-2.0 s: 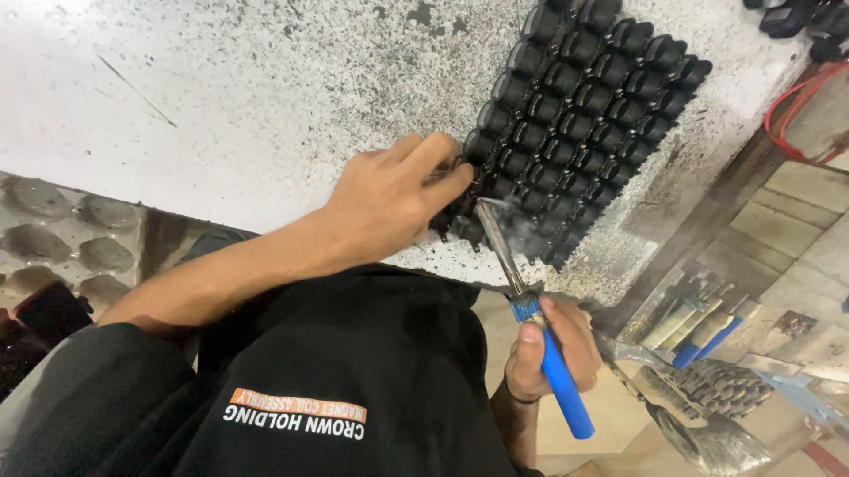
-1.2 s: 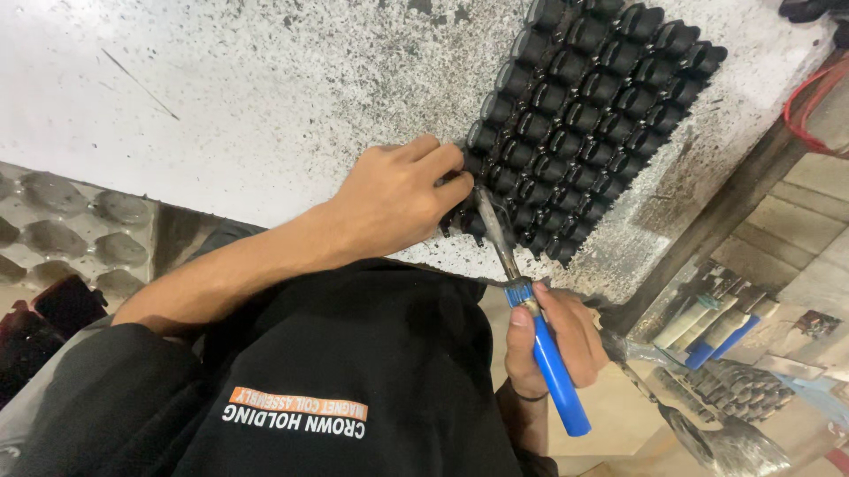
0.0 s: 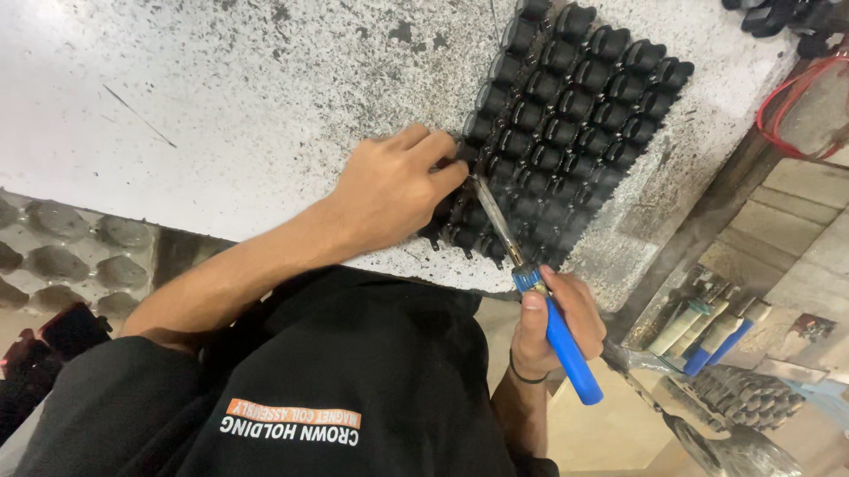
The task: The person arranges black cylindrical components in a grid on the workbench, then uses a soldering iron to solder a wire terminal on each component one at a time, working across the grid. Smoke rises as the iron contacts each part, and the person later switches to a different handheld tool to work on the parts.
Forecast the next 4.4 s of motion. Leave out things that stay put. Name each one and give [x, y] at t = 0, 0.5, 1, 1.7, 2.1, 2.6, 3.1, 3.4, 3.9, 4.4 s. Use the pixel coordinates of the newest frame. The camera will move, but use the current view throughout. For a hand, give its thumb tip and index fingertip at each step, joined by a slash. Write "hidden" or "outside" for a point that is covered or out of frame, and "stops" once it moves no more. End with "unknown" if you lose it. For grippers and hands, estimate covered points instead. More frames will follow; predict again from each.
blue-handled soldering iron: [536, 291] [561, 289] [557, 267] [583, 256] [576, 242] [556, 232] [600, 217] [595, 208] [601, 196] [623, 179]
thin solder wire: [470, 175] [464, 176] [483, 147] [499, 145] [500, 119] [507, 111] [512, 95] [515, 86] [518, 81] [528, 70]
left hand: [437, 186]/[455, 170] [438, 196]/[449, 180] [447, 153]/[467, 144] [445, 161]/[467, 147] [459, 132]/[480, 117] [479, 132]/[486, 117] [501, 64]/[530, 47] [476, 93]/[495, 81] [489, 102]/[500, 83] unknown
right hand: [532, 288]/[550, 266] [553, 279]/[572, 256] [557, 264]/[573, 241] [585, 250]/[597, 226] [577, 242]/[589, 219] [542, 224]/[571, 203] [601, 220]/[613, 194] [596, 209]/[611, 183] [593, 188]/[612, 170] [628, 176]/[641, 152]

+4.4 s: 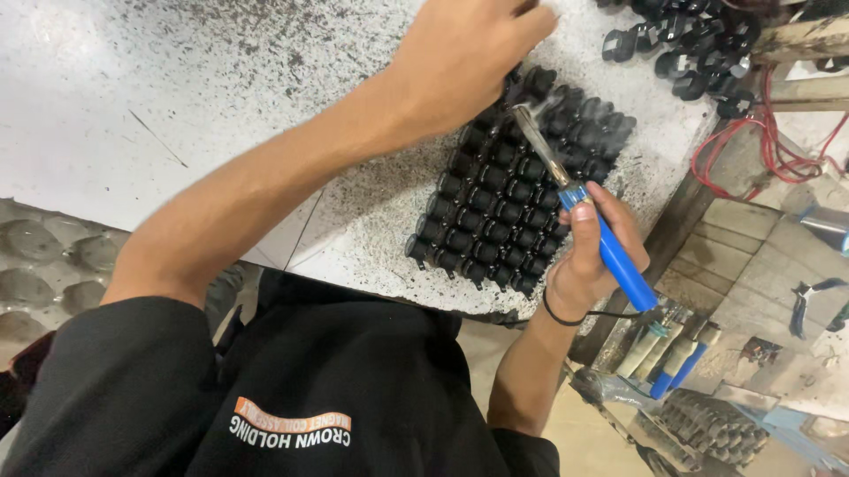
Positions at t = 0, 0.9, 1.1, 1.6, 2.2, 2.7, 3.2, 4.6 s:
blue-handled soldering iron: [582, 211] [588, 195] [607, 202] [607, 174] [601, 167] [592, 165] [630, 304] [710, 387]
cream-handled soldering iron: [663, 346] [663, 346] [663, 346] [663, 346] [663, 346] [663, 346] [663, 346] [647, 332]
thin solder wire: [502, 118] [518, 103] [525, 97] [522, 65] [527, 73] [520, 71] hidden [479, 351]
right hand: [586, 208]/[596, 188] [577, 185]/[591, 172] [603, 195]/[613, 174] [610, 172]/[618, 150] [597, 160]/[609, 142] [588, 156]/[600, 142] [637, 305]/[650, 286] [631, 357]/[646, 360]

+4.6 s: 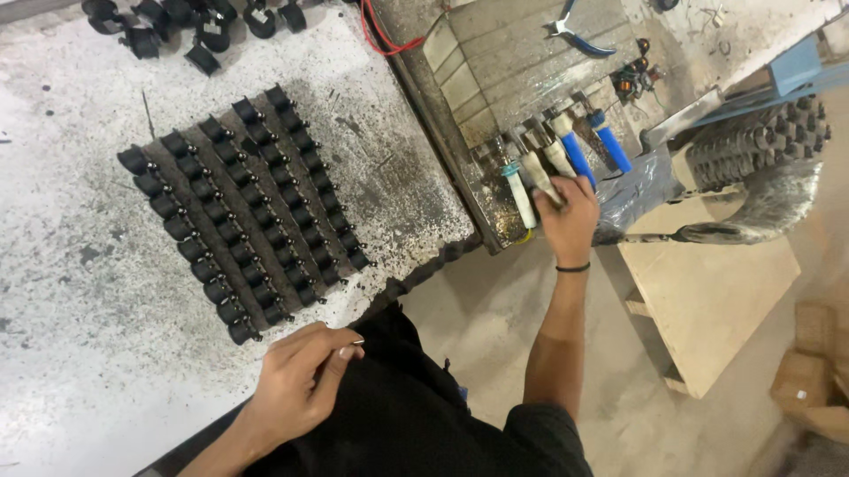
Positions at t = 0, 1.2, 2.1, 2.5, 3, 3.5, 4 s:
cream-handled soldering iron: [533, 166] [374, 334] [375, 334] [375, 341] [368, 341] [369, 338] [369, 323]
thin solder wire: [357, 342] [241, 320] [257, 324] [261, 324] [263, 324] [260, 322] [235, 309]
left hand: [346, 345]/[354, 340] [226, 342]/[227, 324] [251, 348]/[249, 327] [259, 353]/[253, 327] [258, 350]/[252, 328] [260, 348]/[250, 327] [231, 337]/[220, 315]
right hand: [540, 196]/[551, 186] [377, 344]/[370, 318] [373, 340]/[366, 320] [371, 348]/[366, 326] [368, 345]/[361, 322] [364, 347]/[360, 324] [369, 324]/[362, 305]

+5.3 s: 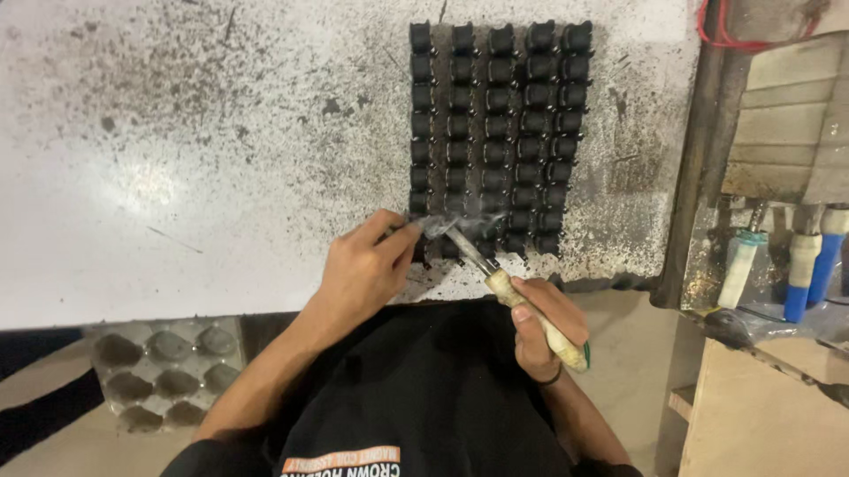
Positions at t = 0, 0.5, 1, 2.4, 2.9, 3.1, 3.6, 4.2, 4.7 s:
cream-handled soldering iron: [513, 297] [504, 294] [541, 273] [507, 270] [508, 265] [527, 264] [515, 241] stops
thin solder wire: [424, 229] [428, 222] [428, 216] [430, 199] [432, 196] [431, 195] [430, 174] stops
left hand: [411, 243]/[419, 228] [417, 239]/[421, 226] [413, 234]/[418, 216] [418, 219]/[425, 202] [416, 216]/[424, 200] [413, 214]/[422, 198] [408, 191]/[425, 167] [417, 192]/[424, 178] [419, 189]/[426, 178]
right hand: [513, 310]/[511, 283] [519, 305]/[516, 276] [556, 290]/[553, 261] [521, 281]/[524, 256] [517, 282]/[515, 253] [543, 277]/[540, 246] [528, 253]/[524, 227] stops

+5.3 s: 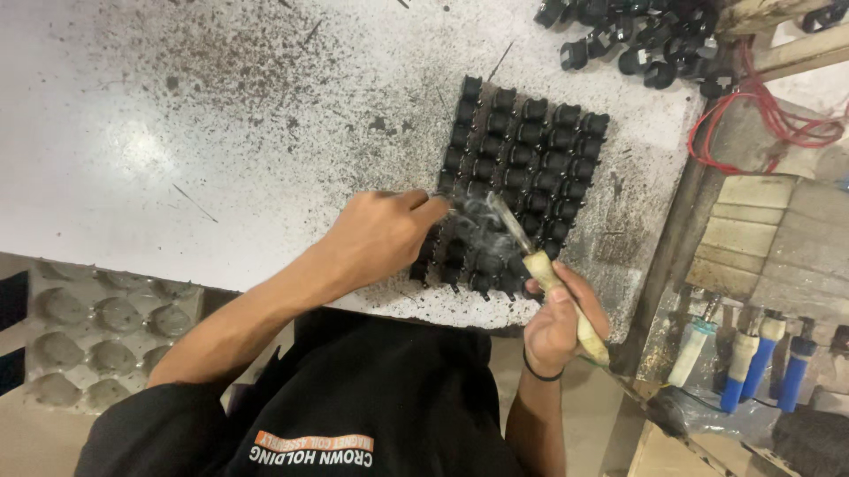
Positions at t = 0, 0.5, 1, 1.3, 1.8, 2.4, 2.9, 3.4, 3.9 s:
cream-handled soldering iron: [547, 277] [510, 263] [509, 257] [515, 259] [510, 258] [526, 239] [517, 236] stops
thin solder wire: [452, 209] [453, 184] [454, 178] [453, 194] [455, 183] [465, 122] [461, 162] stops
left hand: [426, 215]/[439, 203] [430, 195]/[447, 183] [438, 198]/[442, 190] [439, 199]/[447, 185] [439, 192]/[445, 182] [418, 133]/[439, 121] [442, 167]/[451, 160] [446, 174]/[452, 165] [446, 174]/[451, 164]
right hand: [552, 292]/[551, 266] [522, 272]/[521, 251] [523, 267]/[522, 247] [524, 268]/[524, 248] [519, 269]/[519, 246] [538, 249]/[536, 228] stops

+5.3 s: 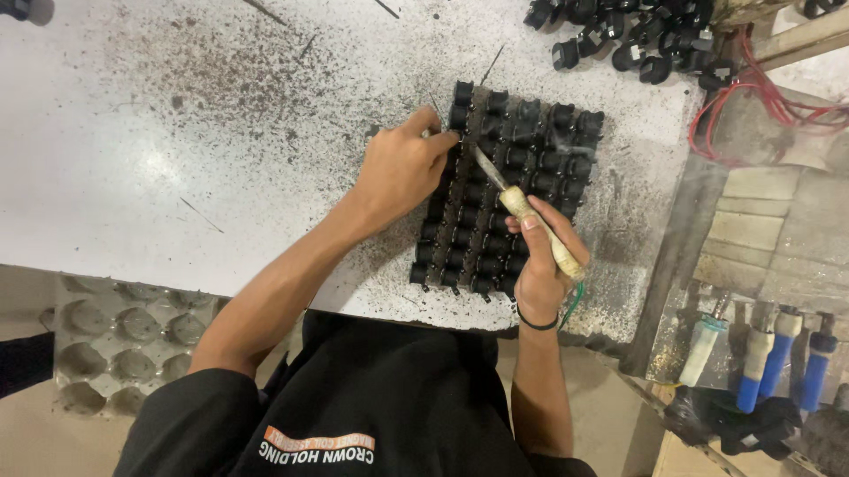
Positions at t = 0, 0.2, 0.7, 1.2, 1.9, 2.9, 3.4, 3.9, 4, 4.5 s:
cream-handled soldering iron: [524, 211] [526, 209] [525, 207] [526, 208] [529, 207] [548, 178] [537, 178] stops
thin solder wire: [460, 140] [466, 138] [465, 137] [462, 139] [464, 140] [460, 61] [463, 112] stops
left hand: [440, 151]/[454, 139] [448, 151]/[457, 139] [450, 150]/[451, 143] [449, 146]/[451, 144] [449, 147]/[452, 145] [438, 72]/[455, 64] [447, 114]/[454, 109] stops
right hand: [533, 219]/[534, 198] [535, 216]/[535, 196] [537, 213]/[535, 193] [539, 214]/[536, 194] [539, 214]/[536, 194] [558, 183]/[554, 164] [546, 182]/[545, 164] stops

